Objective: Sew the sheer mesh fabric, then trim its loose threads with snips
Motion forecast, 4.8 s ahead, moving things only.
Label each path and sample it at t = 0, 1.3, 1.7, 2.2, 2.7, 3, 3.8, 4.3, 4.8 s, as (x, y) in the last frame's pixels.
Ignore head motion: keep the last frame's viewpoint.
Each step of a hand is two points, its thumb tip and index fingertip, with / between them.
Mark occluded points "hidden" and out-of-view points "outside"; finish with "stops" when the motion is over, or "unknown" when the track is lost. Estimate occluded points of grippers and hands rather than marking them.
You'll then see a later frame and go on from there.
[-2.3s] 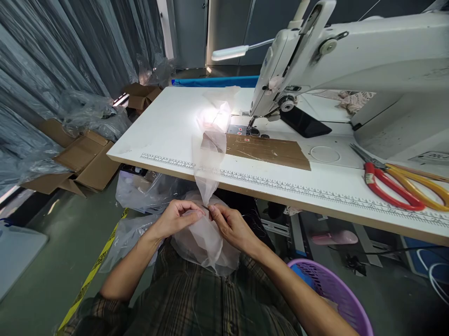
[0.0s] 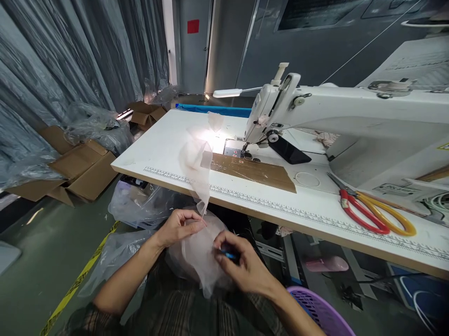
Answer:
sheer pale pink mesh fabric: (201, 233) (205, 239) (204, 228) (203, 212) (200, 228) (201, 237) (190, 239) (189, 241) (203, 242)
blue-handled thread snips: (229, 255) (227, 251) (235, 231) (225, 206) (231, 253) (228, 261) (192, 222) (193, 226) (234, 267)
left hand: (205, 224)/(206, 227) (209, 223)/(211, 220) (217, 260)/(215, 217) (226, 279)/(230, 248) (195, 216)/(201, 216) (205, 222)/(211, 229) (188, 224)/(193, 227) (191, 225)/(192, 234) (203, 252)/(209, 237)
right hand: (215, 249)/(218, 253) (212, 247)/(220, 253) (225, 228)/(226, 223) (210, 200)/(205, 209) (212, 253)/(216, 258) (216, 260)/(218, 260) (190, 217)/(201, 233) (191, 220)/(200, 235) (213, 260)/(218, 273)

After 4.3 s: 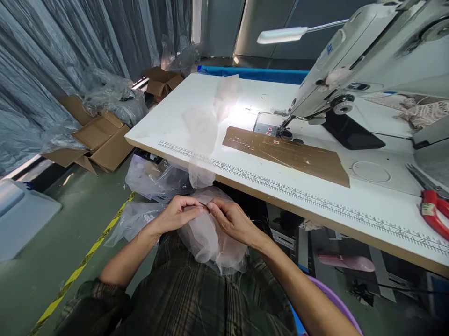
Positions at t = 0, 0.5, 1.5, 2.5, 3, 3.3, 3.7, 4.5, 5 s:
sheer pale pink mesh fabric: (203, 224) (219, 227) (212, 197) (213, 198) (223, 221) (211, 219) (208, 220) (221, 219) (218, 216)
blue-handled thread snips: (208, 209) (253, 260) (238, 218) (246, 228) (255, 268) (228, 206) (219, 201) (245, 230) (256, 218)
left hand: (206, 208)/(206, 217) (218, 238)/(226, 223) (227, 236)/(236, 207) (207, 192)/(212, 184) (229, 210)/(234, 207) (219, 206)/(218, 207) (215, 205)/(214, 207) (226, 207)/(222, 208) (206, 192)/(202, 190)
right hand: (207, 204)/(215, 219) (229, 248)/(232, 260) (226, 211)/(233, 220) (221, 225)/(229, 236) (231, 262)/(250, 275) (233, 202)/(223, 214) (218, 200)/(218, 214) (227, 222)/(233, 233) (241, 208)/(239, 204)

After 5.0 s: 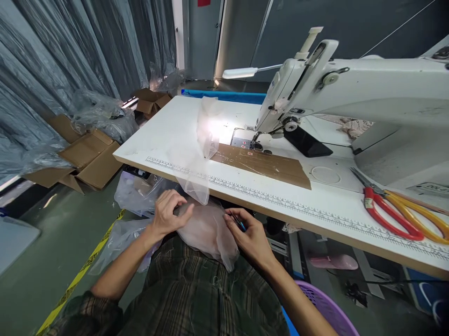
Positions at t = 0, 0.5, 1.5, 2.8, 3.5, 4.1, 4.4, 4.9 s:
sheer pale pink mesh fabric: (204, 225) (203, 215) (206, 222) (203, 212) (207, 225) (204, 223) (202, 223) (203, 227)
blue-handled thread snips: (239, 223) (231, 215) (240, 227) (226, 215) (234, 222) (213, 208) (207, 201) (205, 212)
left hand: (192, 202)/(188, 200) (216, 197)/(213, 201) (219, 216)/(215, 216) (219, 265)/(226, 260) (211, 216)/(202, 215) (203, 209)/(205, 212) (202, 210)/(202, 214) (205, 214)/(201, 219)
right hand: (224, 215)/(223, 212) (213, 208)/(215, 214) (224, 222)/(227, 231) (207, 217)/(210, 218) (215, 220)/(214, 222) (214, 203)/(210, 218) (207, 199)/(207, 214) (205, 209)/(213, 224)

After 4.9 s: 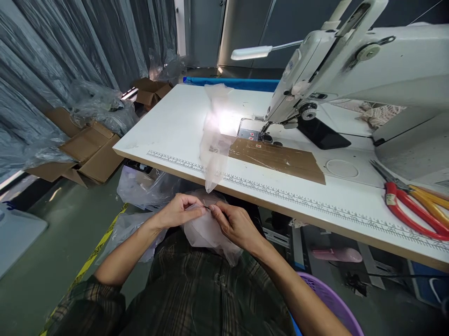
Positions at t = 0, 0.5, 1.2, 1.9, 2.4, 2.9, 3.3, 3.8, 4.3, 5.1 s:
sheer pale pink mesh fabric: (208, 225) (212, 225) (214, 202) (215, 222) (211, 231) (210, 234) (207, 233) (218, 215) (216, 207) (214, 230)
blue-handled thread snips: (210, 209) (244, 232) (236, 231) (237, 239) (215, 217) (214, 219) (231, 236) (258, 226) (242, 237) (231, 218)
left hand: (209, 211)/(206, 216) (220, 215)/(217, 208) (217, 268)/(207, 275) (220, 225)/(213, 222) (212, 221)/(213, 220) (212, 219)/(209, 224) (215, 219)/(213, 222) (226, 257)/(229, 233) (200, 211)/(205, 204) (218, 212)/(221, 212)
right hand: (210, 206)/(218, 221) (226, 225)/(232, 237) (217, 223)/(226, 243) (221, 237)/(220, 246) (216, 214)/(218, 232) (215, 214)/(220, 232) (216, 235)/(219, 240) (236, 218)/(235, 213) (223, 227)/(222, 232) (234, 224)/(228, 233)

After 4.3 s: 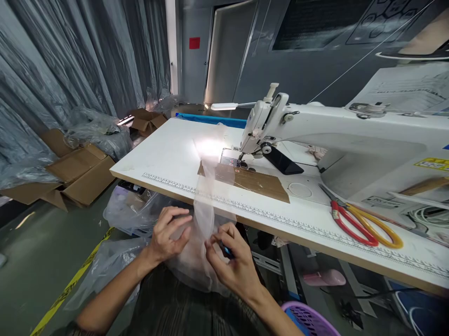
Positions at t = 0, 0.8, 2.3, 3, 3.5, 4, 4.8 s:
sheer pale pink mesh fabric: (203, 223) (202, 248) (204, 246) (206, 215) (195, 227) (198, 252) (192, 255)
blue-handled thread snips: (226, 249) (217, 234) (231, 252) (231, 219) (223, 259) (229, 290) (207, 236)
left hand: (190, 228)/(194, 220) (206, 229)/(208, 230) (210, 236)/(208, 229) (190, 202)/(181, 192) (165, 209)/(160, 197) (208, 244)/(203, 243) (200, 238)/(202, 242)
right hand: (209, 241)/(209, 246) (219, 239)/(215, 250) (221, 247)/(225, 249) (222, 210)/(213, 231) (208, 249)/(193, 254) (213, 287)/(210, 301) (207, 231)/(205, 247)

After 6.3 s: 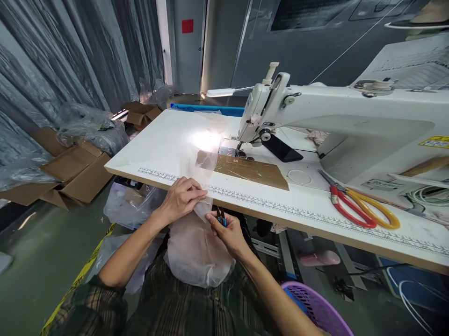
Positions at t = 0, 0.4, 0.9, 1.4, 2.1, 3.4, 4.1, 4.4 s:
sheer pale pink mesh fabric: (199, 221) (198, 219) (201, 235) (201, 242) (199, 242) (205, 236) (207, 238) (204, 242)
blue-handled thread snips: (222, 217) (227, 216) (230, 280) (236, 261) (206, 223) (236, 224) (241, 222) (239, 227)
left hand: (203, 194)/(208, 189) (173, 222)/(171, 228) (201, 214)/(205, 213) (208, 229)/(209, 230) (199, 225)/(205, 228) (195, 218)/(200, 209) (225, 230)/(221, 222) (215, 225)/(216, 227)
right hand: (204, 214)/(205, 218) (215, 212)/(210, 219) (213, 286)/(210, 288) (222, 261)/(220, 262) (206, 218)/(204, 232) (219, 224)/(217, 226) (224, 221)/(220, 223) (220, 229)/(217, 224)

